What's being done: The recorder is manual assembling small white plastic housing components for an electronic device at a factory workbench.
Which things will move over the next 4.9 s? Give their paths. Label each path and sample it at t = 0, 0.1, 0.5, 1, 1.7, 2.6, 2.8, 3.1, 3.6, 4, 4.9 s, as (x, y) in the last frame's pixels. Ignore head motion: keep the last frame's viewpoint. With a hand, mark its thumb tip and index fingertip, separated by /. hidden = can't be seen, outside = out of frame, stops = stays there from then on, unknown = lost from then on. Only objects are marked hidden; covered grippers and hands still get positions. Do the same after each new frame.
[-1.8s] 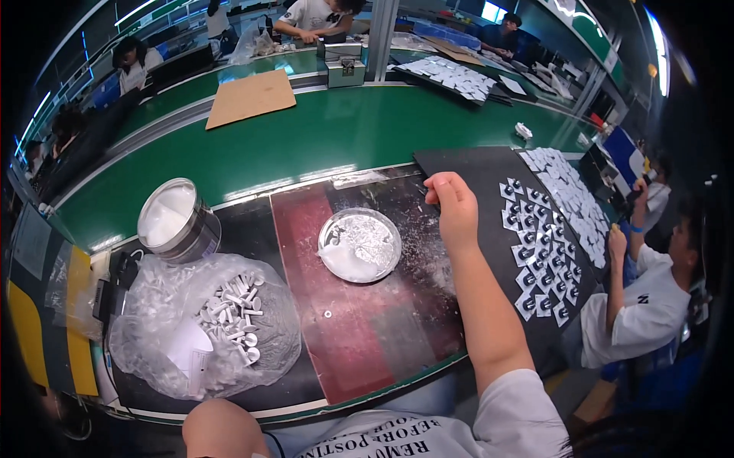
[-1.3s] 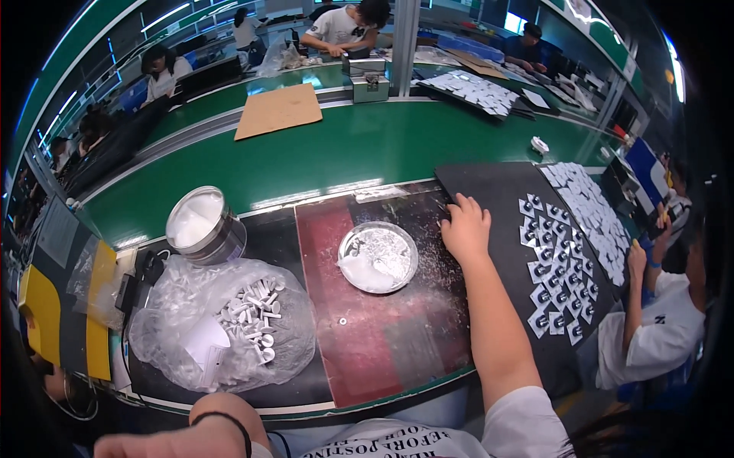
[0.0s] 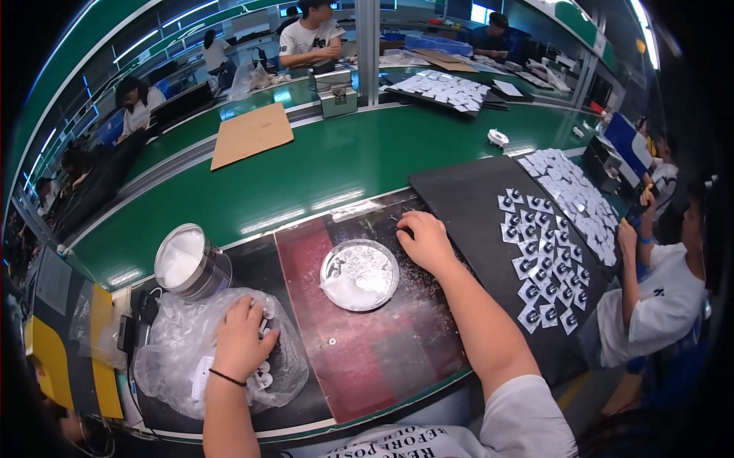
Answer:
left hand: (273, 334)/(260, 307) (274, 336)/(260, 304) (269, 337)/(256, 312) (275, 350)/(265, 318) (268, 353)/(237, 312) (283, 348)/(267, 312) (277, 341)/(266, 317) (272, 340)/(266, 322) (263, 328)/(261, 318) (267, 327)/(264, 316) (277, 333)/(271, 317)

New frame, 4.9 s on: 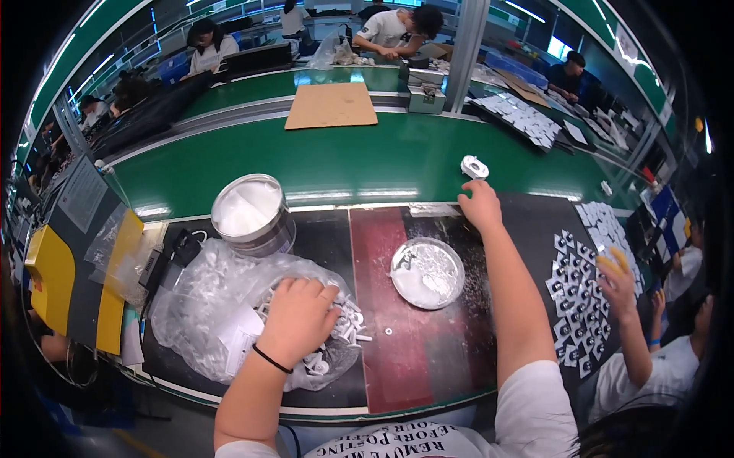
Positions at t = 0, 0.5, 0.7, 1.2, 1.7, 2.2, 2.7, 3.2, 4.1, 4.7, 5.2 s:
round white plastic housing: (474, 168) (459, 167) (444, 169) (406, 350) (411, 357) (415, 359) (402, 345) (399, 367) (388, 338) (382, 344) (384, 350)
small square metal-backed LED plate: hidden hidden hidden hidden hidden hidden (476, 336) (419, 359) (396, 322) (390, 335) (395, 343)
left hand: (335, 311)/(334, 294) (345, 308)/(344, 289) (350, 304)/(349, 277) (404, 378)/(412, 339) (396, 381)/(408, 341) (397, 384)/(412, 344) (400, 372)/(392, 312) (397, 390)/(402, 311) (393, 354)/(385, 293) (396, 365)/(391, 304) (394, 371)/(401, 317)
right hand: (464, 197)/(467, 188) (460, 181)/(466, 169) (450, 170)/(448, 173) (426, 339)/(402, 329) (535, 382)/(555, 361) (528, 374)/(551, 350) (478, 346)/(488, 326) (420, 353)/(412, 339) (400, 325)/(390, 313) (407, 347)/(401, 331) (408, 356)/(400, 337)

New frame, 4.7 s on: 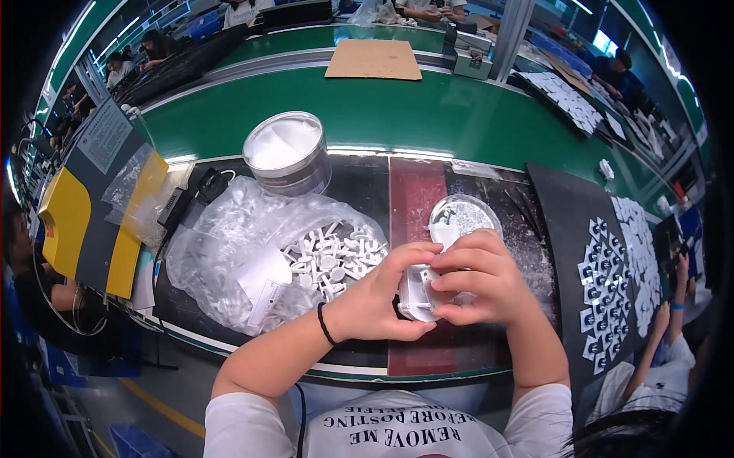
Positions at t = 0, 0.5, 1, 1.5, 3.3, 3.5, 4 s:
round white plastic housing: (421, 294) (423, 302) (418, 289) (418, 278) (411, 262) (413, 265) (363, 215)
small square metal-backed LED plate: (427, 287) (432, 297) (423, 286) (420, 283) (410, 267) (413, 268) (365, 219)
left hand: (426, 323)/(433, 253) (423, 330)/(443, 268) (419, 320)/(432, 254) (414, 294)/(419, 235) (406, 257)/(406, 240) (409, 256)/(410, 245) (371, 215)/(361, 200)
right hand: (442, 304)/(440, 284) (442, 314)/(439, 290) (425, 311)/(428, 285) (430, 309)/(432, 249) (426, 271)/(420, 234) (428, 267)/(419, 235) (412, 269)/(404, 255)

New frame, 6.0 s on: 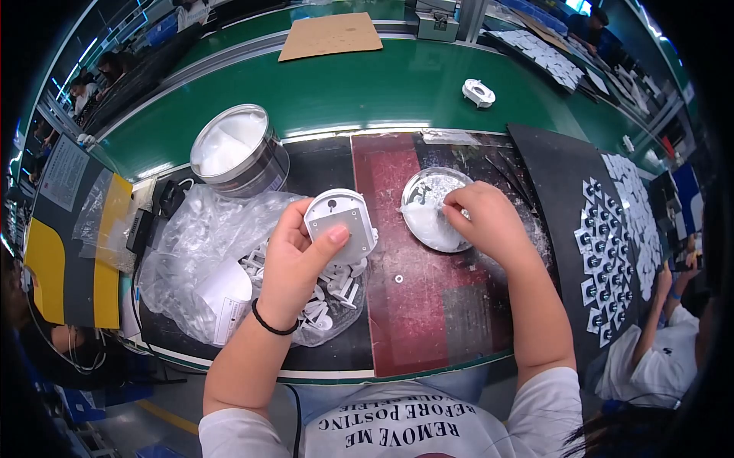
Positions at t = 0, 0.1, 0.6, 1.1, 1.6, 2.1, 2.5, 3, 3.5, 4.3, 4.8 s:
round white plastic housing: hidden (341, 226) (388, 280) (388, 291) (385, 291) (382, 246) (379, 192) (420, 102) (368, 101) stops
round white plastic housing: (478, 93) (478, 93) (478, 93) (478, 93) (478, 93) (478, 93) (478, 93) (478, 93) (256, 104) (412, 300) (409, 292)
small square metal-backed LED plate: hidden (342, 233) (388, 286) (390, 293) (387, 293) (381, 248) (378, 196) (418, 98) (368, 94) stops
white plastic pin with round head: hidden hidden (422, 208) (405, 235) (407, 239) (391, 216) (384, 170) (376, 121) (369, 83) stops
right hand: (450, 211)/(453, 207) (450, 210)/(453, 207) (428, 221)/(412, 212) (409, 245)/(389, 236) (412, 246)/(390, 234) (416, 243)/(404, 196) (401, 200)/(410, 155) (425, 85)/(438, 70) (316, 117)/(317, 118) (567, 323)/(584, 306) (557, 318)/(579, 300)

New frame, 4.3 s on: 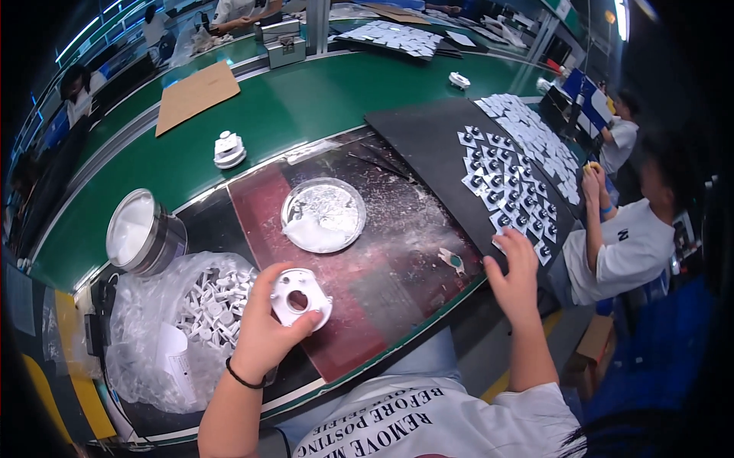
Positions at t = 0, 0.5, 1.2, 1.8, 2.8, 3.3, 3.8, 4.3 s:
round white plastic housing: (299, 300) (291, 294) (296, 291) (295, 282) stops
small square metal-backed LED plate: hidden hidden (320, 282) (304, 293) stops
left hand: (318, 317)/(293, 267) (308, 307)/(282, 262) (317, 307)/(285, 254) (309, 298)/(289, 255) (297, 299)/(284, 254) (305, 302)/(285, 255) (316, 308)/(284, 254) (298, 294)/(286, 254)
right hand: (492, 261)/(500, 240) (483, 262)/(499, 236) (326, 282)/(310, 250) (310, 292)/(304, 277) (309, 292)/(293, 248) (312, 283)/(293, 248) (310, 276)/(294, 243) (311, 277)/(293, 246)

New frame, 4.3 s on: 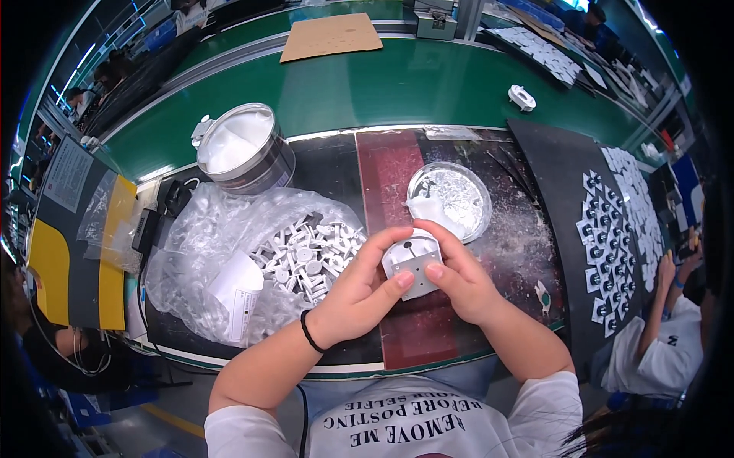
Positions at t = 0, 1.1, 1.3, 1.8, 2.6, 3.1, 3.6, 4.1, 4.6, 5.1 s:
round white plastic housing: (412, 263) (343, 208) (342, 207) (348, 209) (356, 217) (362, 223) (366, 225) (369, 227) (410, 277) (408, 277)
small square metal-backed LED plate: (415, 276) (342, 206) (342, 205) (348, 208) (356, 216) (362, 222) (366, 225) (370, 227) (412, 277) (410, 277)
white plastic pin with round head: hidden hidden hidden (405, 233) (451, 219) (450, 228) (452, 218) (456, 220) (431, 224) (428, 235)
left hand: (409, 277)/(410, 230) (336, 210)/(323, 174) (335, 210)/(322, 174) (348, 214)/(331, 175) (356, 223)/(340, 182) (361, 229)/(347, 186) unknown
right hand: (430, 265)/(416, 223) (359, 288)/(351, 267) (365, 294)/(354, 278) (418, 248)/(418, 230) (460, 226)/(461, 219) (454, 235)/(449, 229) (460, 223)/(461, 217) (461, 227)/(456, 222) (427, 239)/(413, 227) (423, 250)/(411, 237)

